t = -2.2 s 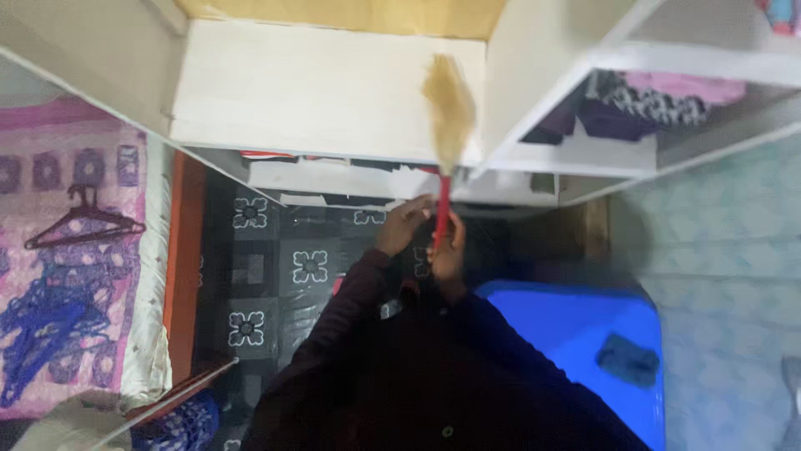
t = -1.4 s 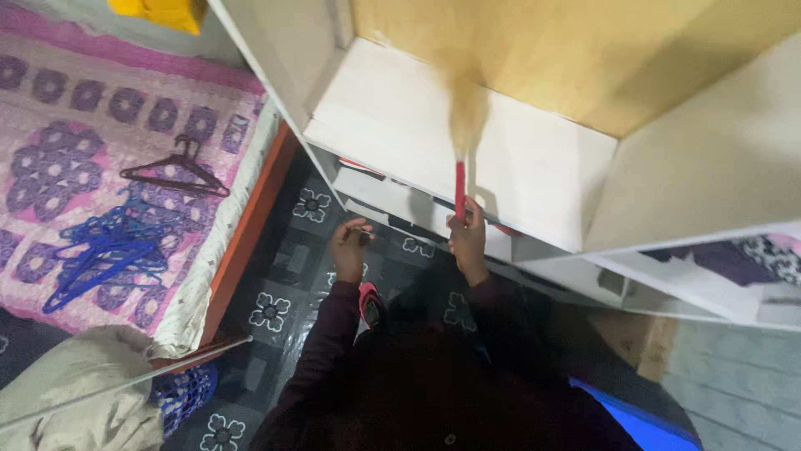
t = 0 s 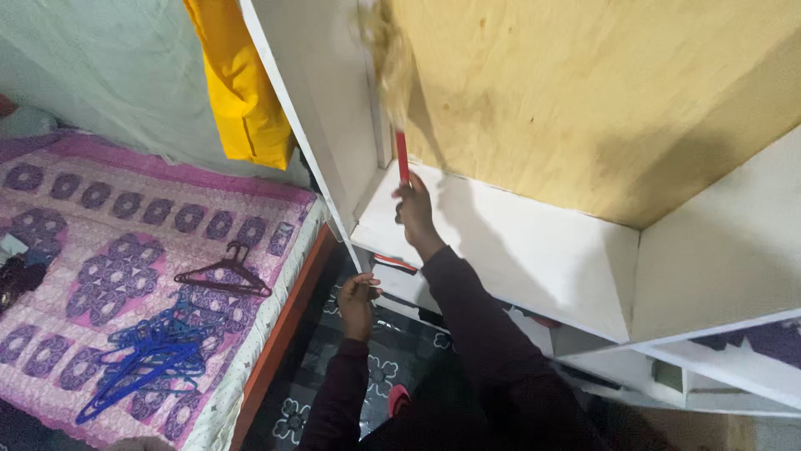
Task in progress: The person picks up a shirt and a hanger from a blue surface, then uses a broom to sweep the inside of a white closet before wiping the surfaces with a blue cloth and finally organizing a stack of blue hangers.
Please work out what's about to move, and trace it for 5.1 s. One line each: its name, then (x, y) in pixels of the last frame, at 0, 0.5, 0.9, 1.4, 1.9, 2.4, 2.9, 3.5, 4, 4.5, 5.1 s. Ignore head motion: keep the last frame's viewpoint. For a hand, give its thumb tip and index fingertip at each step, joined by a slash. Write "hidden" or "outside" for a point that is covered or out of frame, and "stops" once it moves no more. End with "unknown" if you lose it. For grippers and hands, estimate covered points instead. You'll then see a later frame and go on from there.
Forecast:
red-handled hand broom with blond bristles: (397, 106) (404, 44) (386, 129) (361, 135) (383, 245) (405, 271) (376, 237) (473, 192) (408, 131) (411, 135) (582, 100)
left hand: (364, 282)/(371, 276) (356, 275)/(363, 272) (350, 278)/(356, 274) (354, 290)/(360, 284) (381, 323)/(386, 314) (381, 345)/(387, 337) (352, 324)/(358, 317) (364, 290)/(369, 283) (378, 282)/(385, 278) (372, 283)/(379, 280) (389, 278)/(395, 274)
right hand: (402, 184)/(399, 173) (421, 134)/(417, 114) (399, 194)/(392, 191) (405, 223)/(389, 201) (424, 284)/(413, 280) (459, 292)/(450, 289) (421, 264)/(414, 261) (469, 241)/(472, 236) (439, 174)/(433, 167) (450, 188)/(449, 171) (560, 183)/(565, 162)

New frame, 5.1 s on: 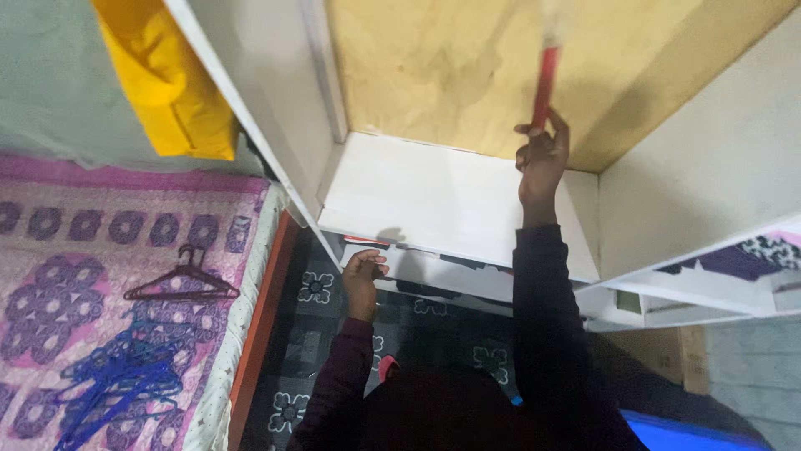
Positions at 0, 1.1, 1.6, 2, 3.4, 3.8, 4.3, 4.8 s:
red-handled hand broom with blond bristles: (551, 44) (575, 165) (669, 126) (589, 188) (583, 202) (589, 220) (555, 218) (604, 255)
left hand: (371, 258)/(377, 253) (479, 245)/(485, 241) (475, 252)/(479, 251) (450, 244)/(455, 242) (447, 248)/(453, 248) (446, 250)/(452, 252) (459, 260)/(464, 260) (462, 258)/(468, 262)
right hand: (535, 136)/(537, 113) (575, 233)/(566, 231) (623, 195)/(613, 189) (551, 224)/(545, 226) (569, 241)/(551, 233) (563, 249)/(552, 246) (520, 268)/(505, 267) (574, 306)/(569, 311)

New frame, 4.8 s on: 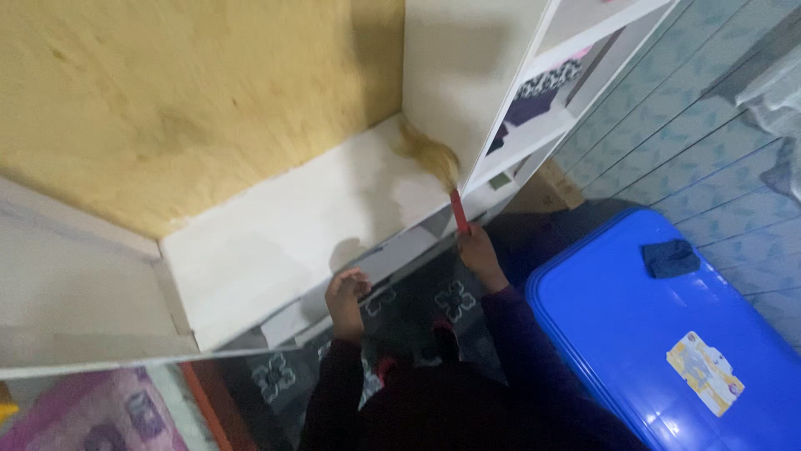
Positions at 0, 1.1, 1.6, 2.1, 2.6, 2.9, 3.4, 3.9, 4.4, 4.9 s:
red-handled hand broom with blond bristles: (448, 178) outside (433, 130) (474, 166) (472, 217) (481, 233) (408, 175) (271, 246) (293, 272) (369, 415)
left hand: (348, 275)/(357, 272) (334, 276)/(339, 268) (332, 279)/(338, 273) (338, 274)/(346, 271) (351, 273)/(358, 270) (351, 275)/(359, 272) (355, 276)/(361, 270) (372, 338)/(371, 330) (382, 432)/(379, 421) outside
right hand: (459, 232)/(459, 238) (510, 75)/(530, 42) (455, 189)/(455, 177) (491, 240)/(488, 225) (501, 275)/(496, 273) (523, 289)/(526, 286) (437, 231)/(436, 213) (336, 266)/(323, 247) (385, 276)/(359, 267) (433, 361)/(406, 361)

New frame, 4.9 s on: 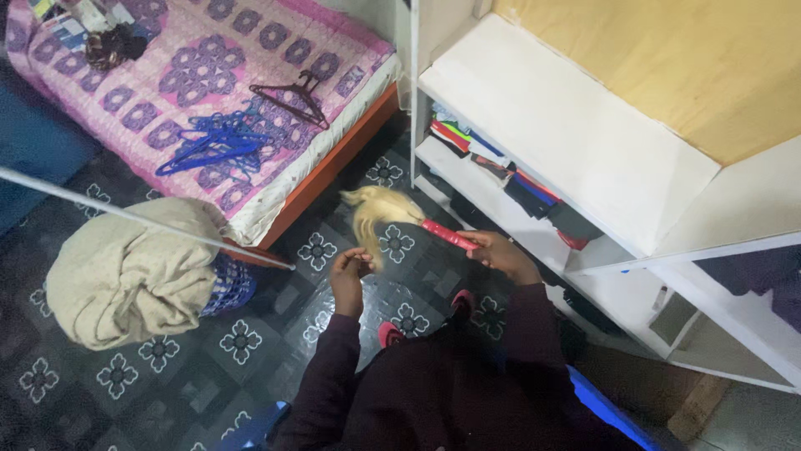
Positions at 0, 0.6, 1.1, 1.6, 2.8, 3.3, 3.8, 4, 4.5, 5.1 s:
red-handled hand broom with blond bristles: (407, 215) (585, 186) (408, 212) (382, 187) (358, 130) (338, 60) (326, 43) stops
left hand: (357, 255)/(363, 250) (365, 258)/(371, 253) (344, 267)/(350, 260) (323, 261)/(328, 253) (285, 151)/(290, 148) (260, 112)/(265, 109) (265, 92)/(270, 89) (269, 96)/(274, 93) (287, 118)/(292, 118) (390, 142)/(396, 143)
right hand: (469, 253)/(460, 232) (554, 246)/(562, 232) (439, 262)/(435, 246) (405, 214)/(402, 208) (357, 121)/(359, 120) (331, 33)/(332, 31) (339, 93)/(339, 94) (327, 92)/(329, 97) (359, 102)/(356, 102) (481, 183)/(479, 181)

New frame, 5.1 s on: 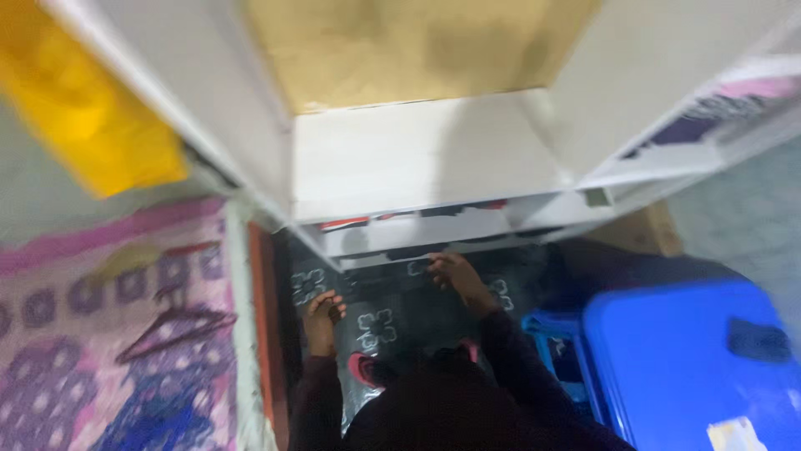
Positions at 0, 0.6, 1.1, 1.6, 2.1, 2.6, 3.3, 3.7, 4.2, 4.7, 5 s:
blue cloth: (758, 341) (758, 341) (758, 341) (762, 331) (540, 277) (453, 265) (450, 205) (469, 170) (445, 162) (524, 126) (473, 147)
left hand: (327, 300)/(331, 294) (506, 264)/(508, 265) (579, 280)/(581, 282) (563, 268)/(566, 270) (540, 259)/(536, 241) (432, 264)/(435, 249) (450, 196)/(447, 195) (407, 154)/(399, 155) (414, 193)/(403, 185) (409, 202)/(402, 187) (409, 201)/(403, 186)
right hand: (438, 262)/(430, 258) (623, 288)/(614, 284) (719, 326)/(755, 319) (744, 332)/(761, 330) (570, 269)/(559, 266) (472, 246)/(464, 242) (453, 189)/(448, 188) (507, 111)/(516, 98) (438, 173)/(430, 155) (531, 133)/(530, 109) (478, 157)/(473, 141)

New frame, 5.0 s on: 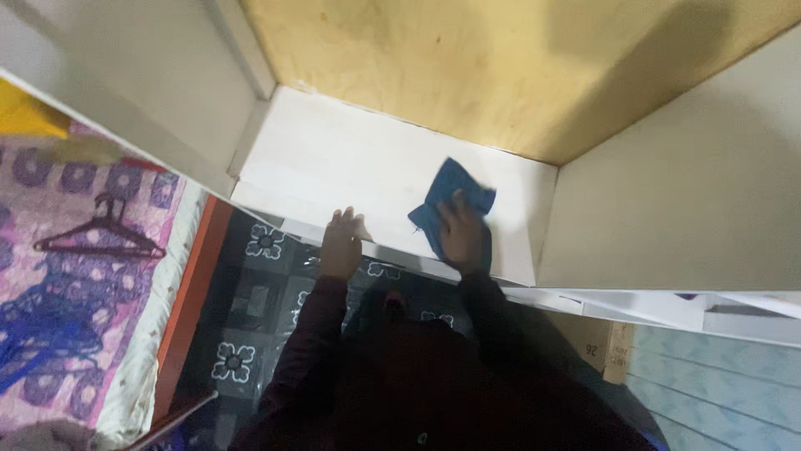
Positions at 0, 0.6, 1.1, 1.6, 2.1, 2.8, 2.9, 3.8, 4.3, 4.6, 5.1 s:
blue cloth: (452, 207) (341, 142) (281, 125) (255, 170) (265, 182) (383, 197) (413, 195) (514, 193) (460, 235) (318, 216) (217, 178)
left hand: (356, 236)/(358, 216) (325, 231)/(284, 209) (321, 233)/(283, 211) (317, 236)/(284, 213) (304, 261)/(289, 247) (313, 252)/(303, 235) (321, 250)/(315, 232) (433, 243)/(437, 235) (370, 249)/(375, 240) (290, 248)/(294, 236) (216, 237)/(217, 224)
right hand: (447, 223)/(450, 203) (333, 141)/(333, 120) (263, 125)/(263, 95) (252, 194)/(241, 181) (249, 193)/(248, 178) (377, 196)/(380, 177) (408, 193)/(413, 176) (506, 208)/(528, 189) (441, 232)/(445, 237) (342, 201)/(325, 192) (210, 195)/(217, 185)

